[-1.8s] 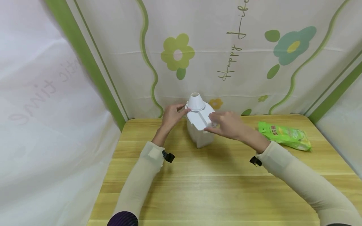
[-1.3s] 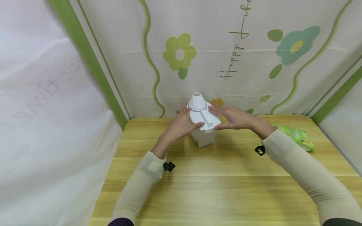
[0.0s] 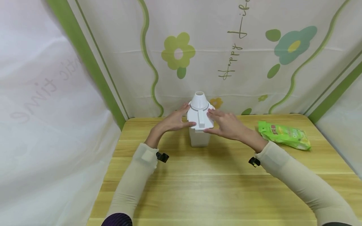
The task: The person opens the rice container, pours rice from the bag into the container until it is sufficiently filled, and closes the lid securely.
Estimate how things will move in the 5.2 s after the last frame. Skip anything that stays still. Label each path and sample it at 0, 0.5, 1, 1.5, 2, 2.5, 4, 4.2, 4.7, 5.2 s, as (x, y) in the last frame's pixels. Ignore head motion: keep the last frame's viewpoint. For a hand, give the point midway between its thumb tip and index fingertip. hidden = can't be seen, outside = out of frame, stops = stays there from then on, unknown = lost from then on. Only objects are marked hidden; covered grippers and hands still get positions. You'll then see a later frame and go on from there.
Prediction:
right hand: (206, 123) (214, 115) (217, 113) (215, 115) (214, 116) (214, 116) (213, 116) (213, 116) (213, 116) (211, 104)

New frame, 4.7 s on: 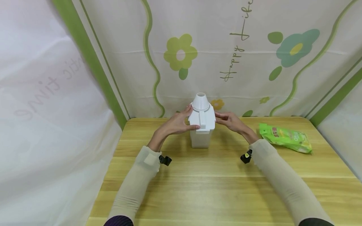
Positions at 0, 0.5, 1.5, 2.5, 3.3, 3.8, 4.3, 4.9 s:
right hand: (214, 117) (213, 105) (200, 101) (213, 107) (219, 115) (221, 112) (226, 115) (225, 117)

